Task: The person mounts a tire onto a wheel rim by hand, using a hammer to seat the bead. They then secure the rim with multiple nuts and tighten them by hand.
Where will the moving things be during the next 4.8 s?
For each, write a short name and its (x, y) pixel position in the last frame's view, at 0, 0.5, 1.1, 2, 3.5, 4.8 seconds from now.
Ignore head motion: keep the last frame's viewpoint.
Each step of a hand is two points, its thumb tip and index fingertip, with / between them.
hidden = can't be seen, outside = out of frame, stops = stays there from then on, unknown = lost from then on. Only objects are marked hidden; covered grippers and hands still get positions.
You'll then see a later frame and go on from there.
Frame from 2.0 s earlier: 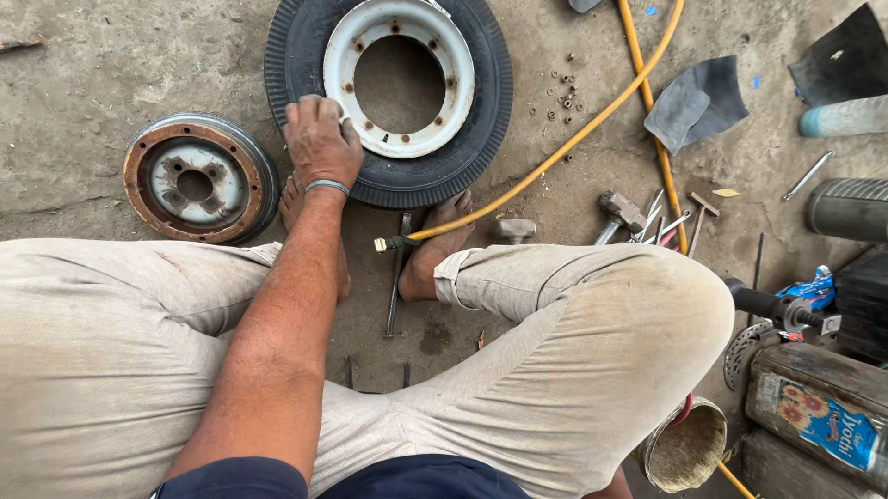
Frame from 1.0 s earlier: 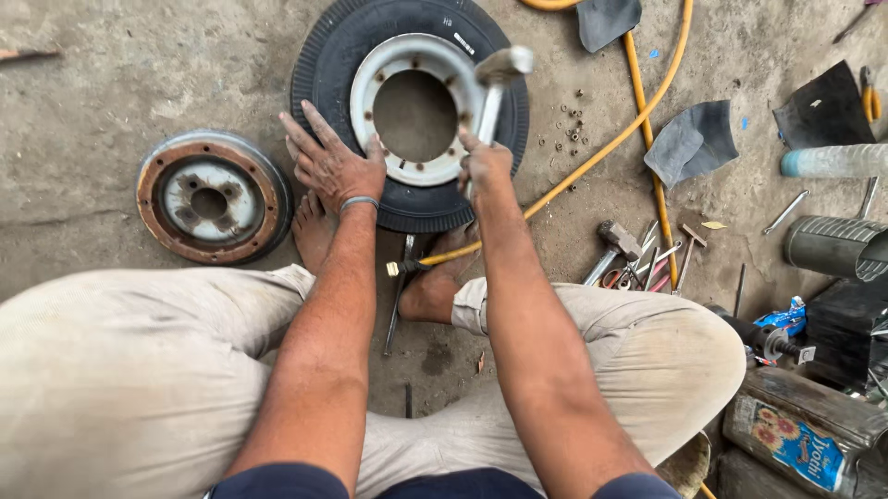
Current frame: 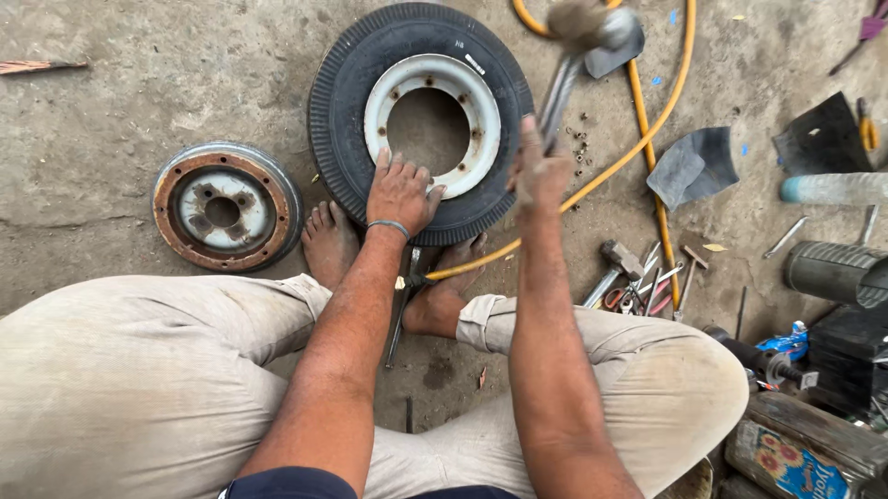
black tire with white rim half: (422, 125) (425, 126) (426, 130) (431, 117) (469, 161) (486, 186)
hammer with shiny steel handle: (572, 62) (502, 85) (483, 89) (521, 235) (517, 255) (517, 255)
left hand: (444, 188)/(423, 178) (450, 185)/(426, 177) (450, 182)/(427, 175) (472, 226)/(460, 175) (467, 122)/(467, 117) (501, 131)/(490, 148)
right hand: (526, 132)/(525, 151) (482, 128)/(483, 150) (471, 126)/(479, 157) (506, 211)/(491, 225) (506, 170)/(480, 182) (499, 185)/(455, 187)

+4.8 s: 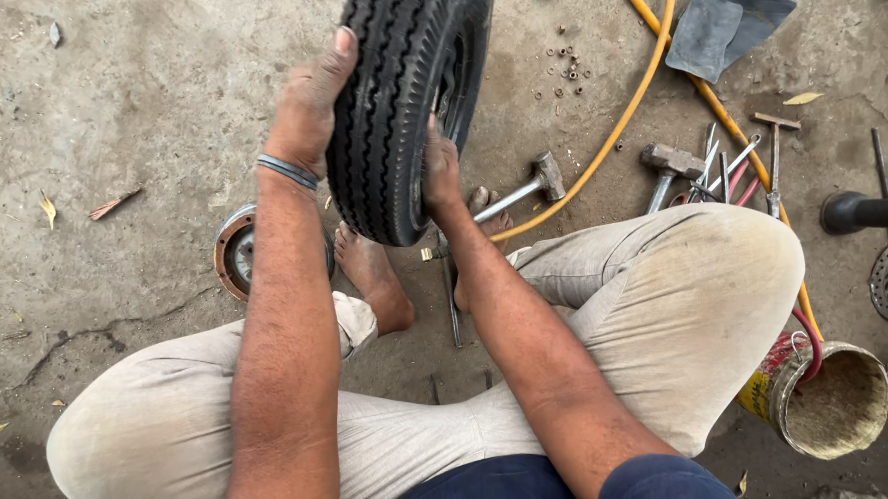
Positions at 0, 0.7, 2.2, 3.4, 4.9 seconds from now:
black tire with white rim half: (407, 111) (404, 111) (492, 113) (431, 71) (404, 82)
left hand: (347, 39)/(376, 67) (330, 30)/(374, 35) (482, 135)/(488, 139) (447, 55)/(400, 25) (365, 28)/(354, 22)
right hand: (434, 107)/(401, 129) (429, 92)/(395, 107) (553, 75)/(504, 65) (428, 158)/(435, 115) (407, 150)/(403, 139)

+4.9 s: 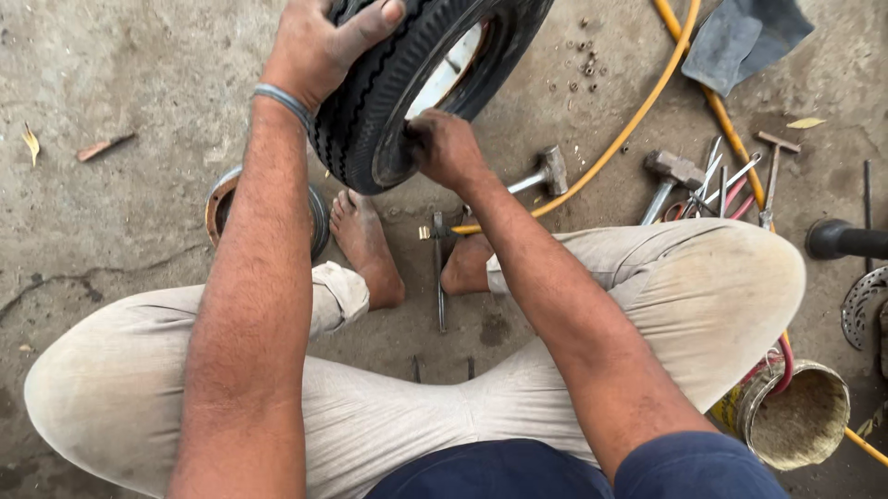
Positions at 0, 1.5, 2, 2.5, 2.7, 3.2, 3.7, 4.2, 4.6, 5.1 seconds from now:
black tire with white rim half: (423, 76) (437, 54) (438, 34) (449, 40) (446, 36) (476, 38) (486, 31) (465, 30) (460, 31) (453, 100)
left hand: (394, 18)/(380, 8) outside/(395, 16) outside/(391, 14) (467, 5)/(403, 18) (459, 6)/(395, 15) (496, 30)/(426, 26) (513, 26)/(436, 20) outside/(420, 20) outside/(417, 19) outside
right hand: (416, 144)/(413, 133) (450, 81)/(426, 87) (466, 59)/(436, 61) (511, 22)/(461, 6) (519, 11)/outside (553, 10)/outside (556, 16)/outside (483, 64)/(464, 56) (458, 80)/(445, 66) (504, 5)/(466, 1)

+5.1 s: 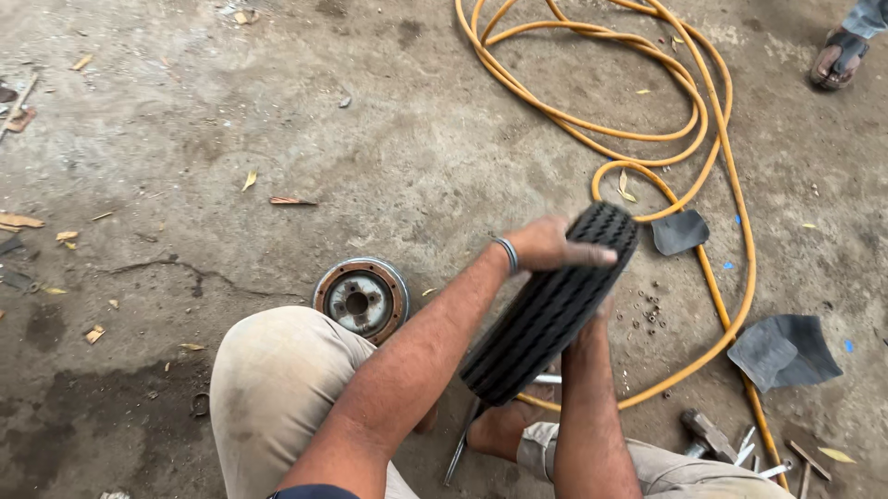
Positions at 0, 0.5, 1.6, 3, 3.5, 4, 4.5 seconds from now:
black tire with white rim half: (552, 302) (556, 295) (546, 286) (567, 284) (554, 300) (521, 304) (511, 306)
left hand: (611, 257)/(591, 238) (604, 262)/(581, 241) (579, 240)/(552, 237) (571, 252)/(551, 263) (564, 239)/(549, 255) (464, 224)/(472, 244) (458, 264)/(438, 254)
right hand: (607, 262)/(581, 247) (583, 267)/(560, 254) (574, 285)/(554, 280) (587, 300)/(558, 284) (580, 291)/(548, 284) (507, 288)/(501, 311) (464, 312)/(474, 316)

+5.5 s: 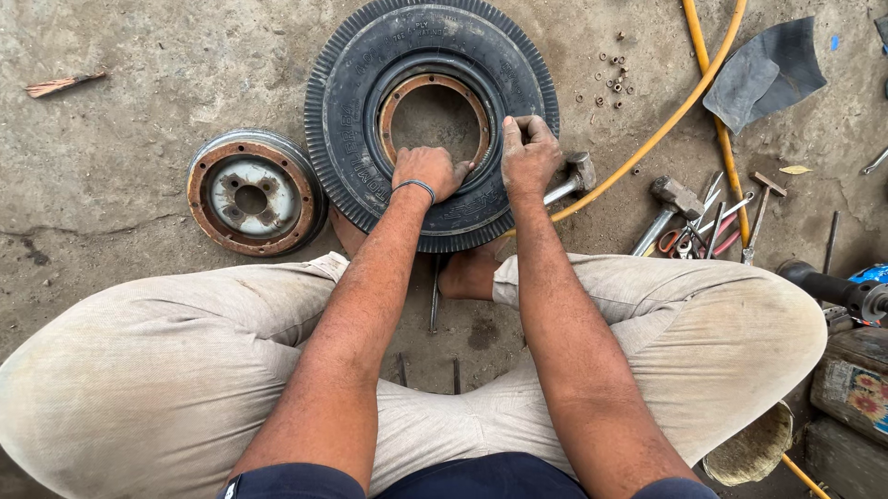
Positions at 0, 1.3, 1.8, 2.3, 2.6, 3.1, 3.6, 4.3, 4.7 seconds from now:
black tire with white rim half: (431, 122) (429, 126) (424, 89) (430, 88) (432, 91) (433, 95) (430, 94) (434, 81) (439, 90)
left hand: (471, 161)/(442, 178) (477, 157)/(454, 167) (477, 120)/(459, 125) (488, 155)/(470, 138) (495, 176)/(457, 135) (498, 211)/(459, 142) (488, 210)/(461, 140) (464, 208)/(445, 139) (464, 209)/(445, 143)
right hand: (510, 119)/(512, 128) (559, 116)/(557, 126) (514, 102)/(549, 76) (513, 115)/(551, 86) (514, 115)/(552, 88) (513, 116)/(550, 91) (511, 116)/(550, 87) (457, 149)/(459, 131) (456, 151)/(459, 142)

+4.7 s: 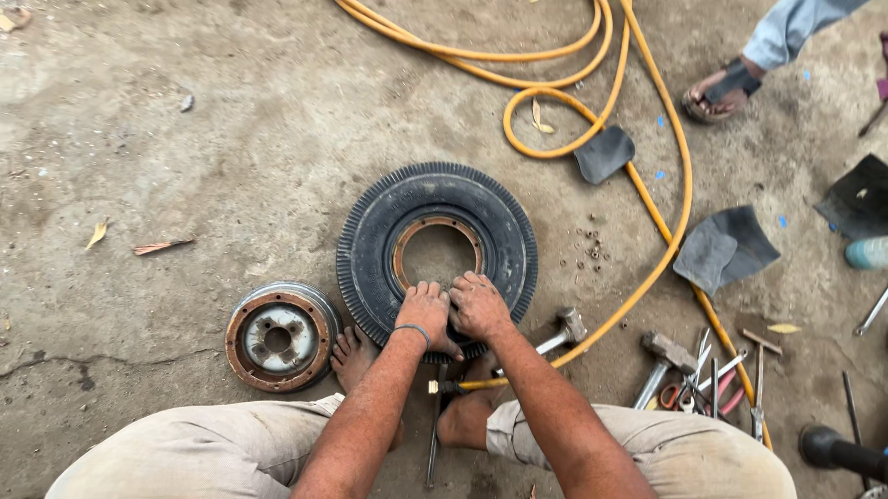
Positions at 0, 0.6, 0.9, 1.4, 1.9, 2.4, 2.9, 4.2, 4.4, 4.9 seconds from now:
left hand: (456, 360)/(441, 301) (407, 356)/(425, 298) (401, 346)/(415, 291) (420, 353)/(432, 301) (420, 355)/(436, 308) (447, 338)/(452, 309) (470, 307)/(473, 291) (473, 290)/(484, 261) (477, 289)/(485, 254) (477, 276)/(474, 236)
right hand: (450, 308)/(453, 300) (441, 307)/(451, 298) (442, 307)/(454, 303) (448, 313)/(454, 302) (450, 312)/(455, 301) (505, 271)/(518, 262) (519, 268)/(543, 261) (531, 263)/(551, 277) stops

